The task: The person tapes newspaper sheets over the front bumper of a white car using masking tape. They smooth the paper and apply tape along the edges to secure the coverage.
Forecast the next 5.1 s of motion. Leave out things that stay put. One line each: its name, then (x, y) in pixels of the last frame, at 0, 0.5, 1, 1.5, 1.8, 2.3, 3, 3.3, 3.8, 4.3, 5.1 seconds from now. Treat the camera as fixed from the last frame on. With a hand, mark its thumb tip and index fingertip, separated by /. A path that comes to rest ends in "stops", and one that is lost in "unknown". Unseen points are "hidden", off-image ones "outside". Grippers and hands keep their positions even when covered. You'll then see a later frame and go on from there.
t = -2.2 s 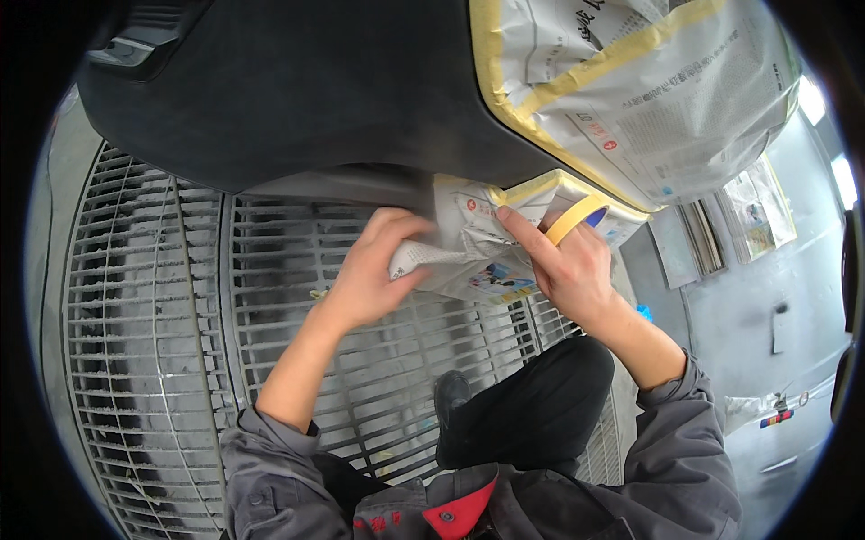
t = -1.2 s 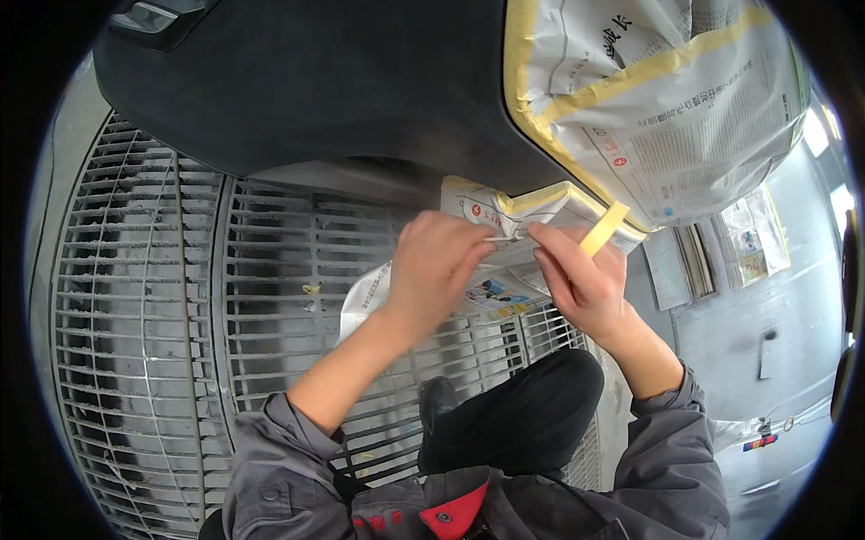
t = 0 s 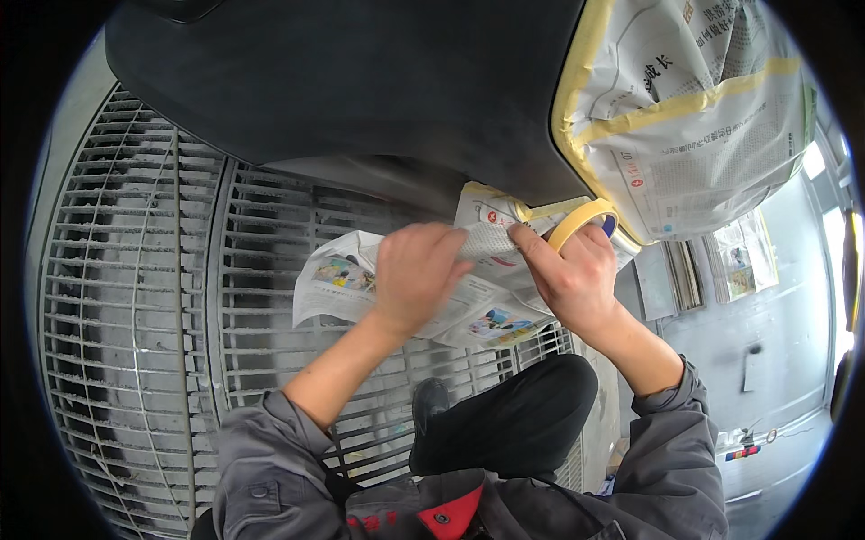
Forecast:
roll of yellow masking tape: (582, 225) (584, 226) (572, 235) (434, 259) (426, 238) (429, 231) (413, 239) (409, 239) (406, 234) (409, 246) (541, 317)
newspaper sheet with taped edge: (480, 281) (461, 282) (453, 271) (492, 257) (487, 261) (499, 262) (497, 259) (496, 258) (488, 260) (484, 252) (496, 246)
left hand: (458, 258)/(456, 235) (424, 246)/(433, 238) (403, 202)/(393, 185) (411, 197)/(423, 200) (416, 210)/(424, 208) (416, 211)/(421, 207) (400, 199)/(395, 188) (402, 190)/(393, 182) (391, 184)/(368, 174) (406, 220)/(403, 222) (534, 333)/(530, 323)
right hand: (535, 253)/(519, 233) (531, 252)/(518, 232) (512, 268)/(500, 247) (439, 309)/(423, 315) (431, 283)/(419, 291) (436, 234)/(430, 231) (415, 207)/(405, 210) (407, 206)/(404, 219) (409, 193)/(400, 200) (410, 253)/(405, 237) (559, 317)/(553, 310)

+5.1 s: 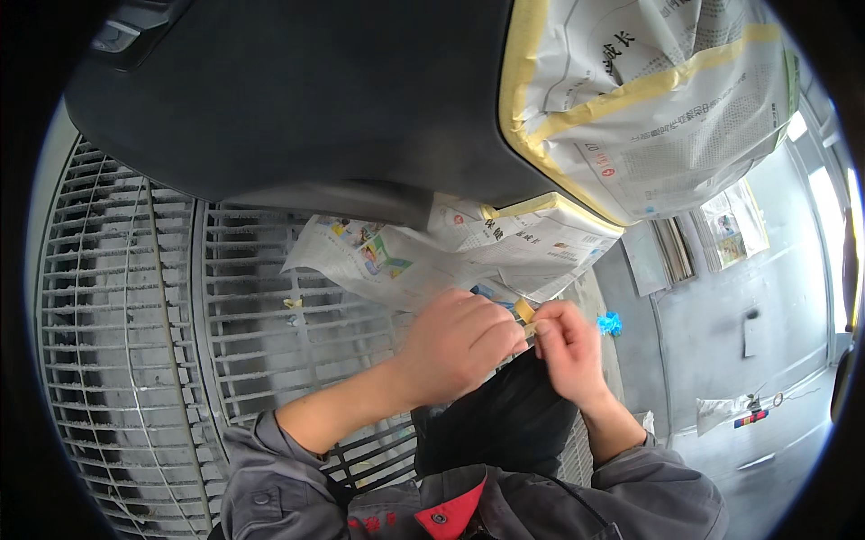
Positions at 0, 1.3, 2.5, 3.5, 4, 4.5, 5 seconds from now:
roll of yellow masking tape: (524, 316) (535, 281) (489, 273) (512, 280) (507, 285) (481, 344) (462, 342)
newspaper sheet with taped edge: (466, 252) (500, 256) (484, 255) (503, 252) (504, 256) (497, 253) (453, 262)
left hand: (515, 337)/(508, 328) (494, 248)/(494, 236) (480, 239)/(474, 233) (485, 263)/(498, 220) (487, 265)/(498, 220) (480, 273)/(494, 223) (412, 228)/(419, 226)
right hand: (543, 314)/(536, 308) (558, 244)/(543, 254) (500, 225)/(507, 246) (509, 238)/(518, 248) (513, 236)/(514, 256) (485, 296)/(469, 309) (475, 333)/(461, 301)

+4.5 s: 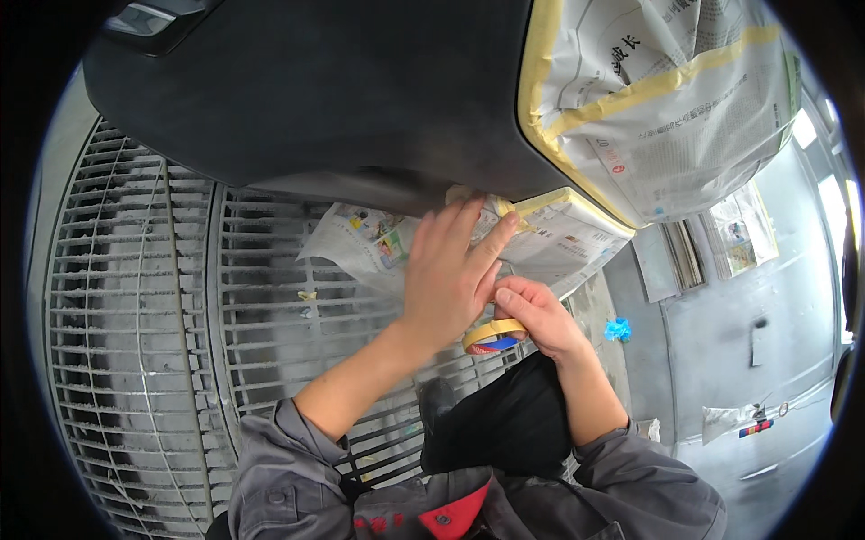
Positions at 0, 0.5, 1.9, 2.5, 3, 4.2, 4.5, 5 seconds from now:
roll of yellow masking tape: (493, 337) (475, 335) (552, 325) (484, 358) hidden (551, 348) (590, 293) (604, 236)
newspaper sheet with taped edge: (511, 250) (467, 258) (467, 258) (467, 258) (481, 257) (549, 250) (563, 256) (551, 253)
left hand: (495, 266)/(510, 218) (431, 220)/(438, 218) (516, 323)/(510, 318) (452, 234)/(449, 228) (465, 228)/(460, 209) (540, 274)/(549, 250) (605, 249)/(620, 231) (606, 248)/(617, 229)
right hand: (499, 290)/(483, 303) (488, 326)/(475, 295) (580, 305)/(570, 305) (483, 360)/(484, 356) (472, 368)/(473, 363) (555, 357)/(546, 334) (590, 299)/(585, 289) (603, 241)/(592, 237)

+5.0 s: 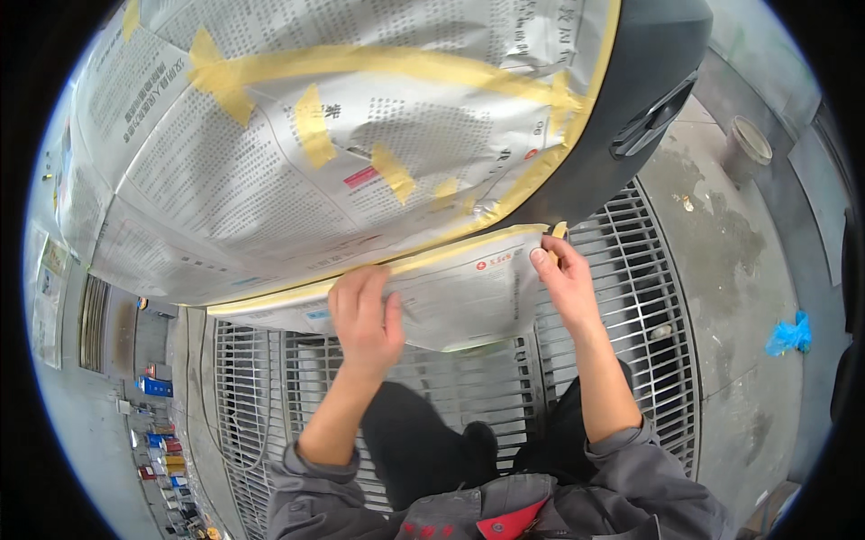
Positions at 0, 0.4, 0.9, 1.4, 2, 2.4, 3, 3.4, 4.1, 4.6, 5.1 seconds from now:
roll of yellow masking tape: (558, 235) (560, 239) hidden hidden (472, 279) (456, 290) (444, 294) (439, 294) stops
newspaper sheet with taped edge: (432, 294) (453, 304) (492, 311) (430, 314) (405, 329) (404, 339) (397, 342) stops
left hand: (399, 299)/(388, 269) (406, 311)/(397, 281) (398, 312)/(393, 281) (383, 299)/(378, 280) (375, 299)/(367, 279) (371, 300)/(363, 281) (364, 305)/(363, 283) (361, 306)/(377, 276) (362, 309)/(381, 278) (364, 317)/(383, 281) (374, 331)/(395, 283)
right hand: (532, 252)/(529, 245) (528, 277)/(521, 270) (517, 287)/(503, 279) (488, 300)/(465, 301) (459, 299)/(444, 317) (442, 303)/(430, 324) (426, 310)/(413, 328) (421, 312)/(411, 332) (416, 311)/(407, 330) (413, 309)/(410, 331) (415, 304)/(415, 329)

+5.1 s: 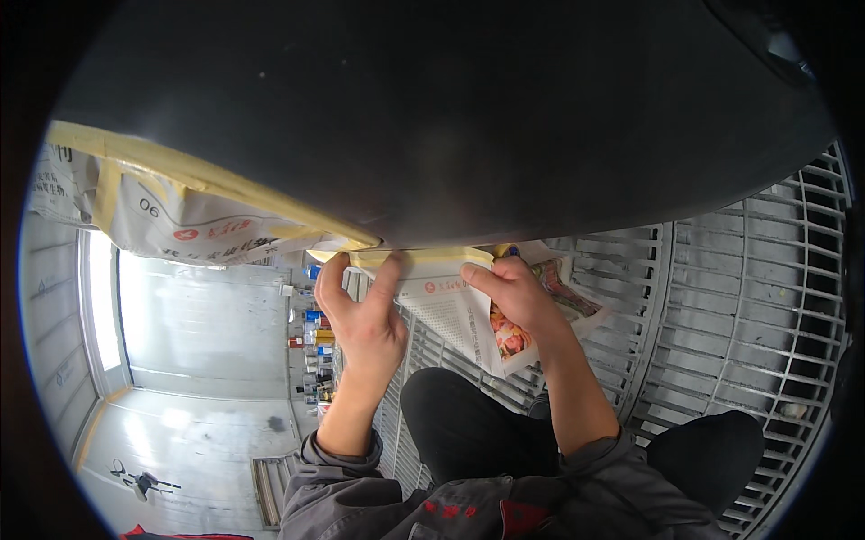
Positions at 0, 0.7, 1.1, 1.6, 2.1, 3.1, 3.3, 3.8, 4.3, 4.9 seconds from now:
roll of yellow masking tape: (506, 252) (523, 242) (536, 249) (545, 244) (535, 238) (540, 236) (539, 238) (531, 234) (546, 245) (565, 265)
newspaper sheet with taped edge: (450, 297) (445, 298) (450, 299) (450, 300) (459, 305) (455, 302) (454, 308) (462, 311) (465, 305) (432, 280)
left hand: (374, 301)/(393, 257) (373, 301)/(398, 252) (428, 307)/(417, 256) (436, 310)/(415, 250) (449, 319)/(436, 257) (442, 295)/(421, 239) (445, 292)/(422, 236) (460, 291)/(426, 235) (457, 283)/(429, 234) (415, 321)/(412, 302)
right hand: (463, 267)/(467, 293) (461, 261)/(460, 253) (465, 256)/(468, 252) (466, 245)/(468, 242) (445, 239)/(452, 230) (441, 227)/(463, 216) (447, 225)/(461, 219) (449, 225)/(462, 221) (484, 248)/(462, 224) (484, 284)/(475, 244)

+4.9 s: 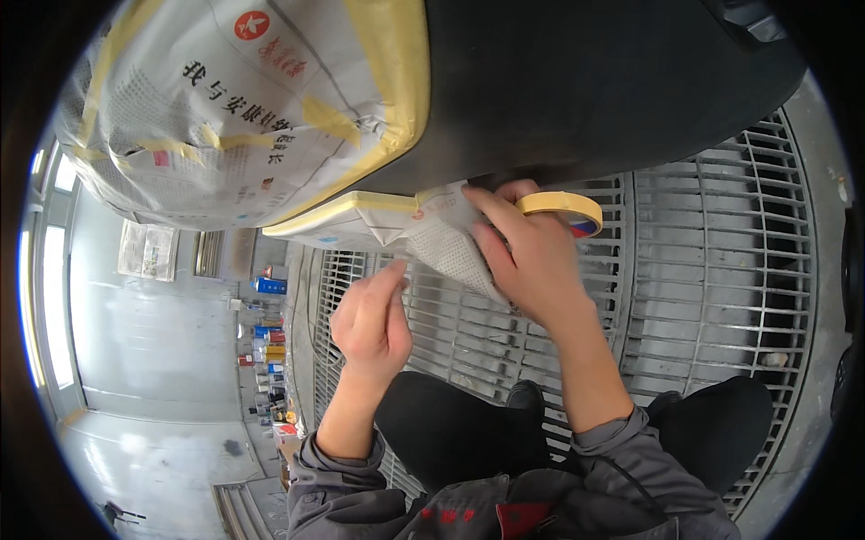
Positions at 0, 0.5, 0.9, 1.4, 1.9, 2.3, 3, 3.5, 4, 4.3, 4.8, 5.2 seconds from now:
roll of yellow masking tape: (561, 213) (561, 221) (572, 216) (641, 231) (573, 197) (576, 212) (553, 241) (556, 251) (520, 247) (516, 240) (530, 248) (492, 256)
newspaper sheet with taped edge: (426, 236) (421, 222) (475, 248) (476, 239) (433, 223) (431, 227) (428, 231) (434, 228) (432, 226) (433, 224) (432, 227) (435, 219)
left hand: (407, 284)/(408, 256) (446, 267)/(466, 241) (460, 235)/(454, 228) (459, 213)/(458, 199) (502, 254)/(512, 233) (501, 222)/(506, 201) (502, 223)/(500, 220) (501, 216)/(500, 209) (491, 205)/(490, 191) (492, 215)/(487, 183) (496, 235)/(498, 194) (471, 258)/(468, 248)
right hand: (481, 239)/(471, 197) (500, 272)/(488, 246) (539, 251)/(532, 248) (583, 207)/(585, 202) (507, 206)/(511, 189) (546, 255)/(527, 249) (547, 240)/(535, 233) (551, 224)/(543, 228) (502, 204)/(503, 222) (502, 194)/(497, 212) (521, 209)/(516, 219) (489, 268)/(465, 235)

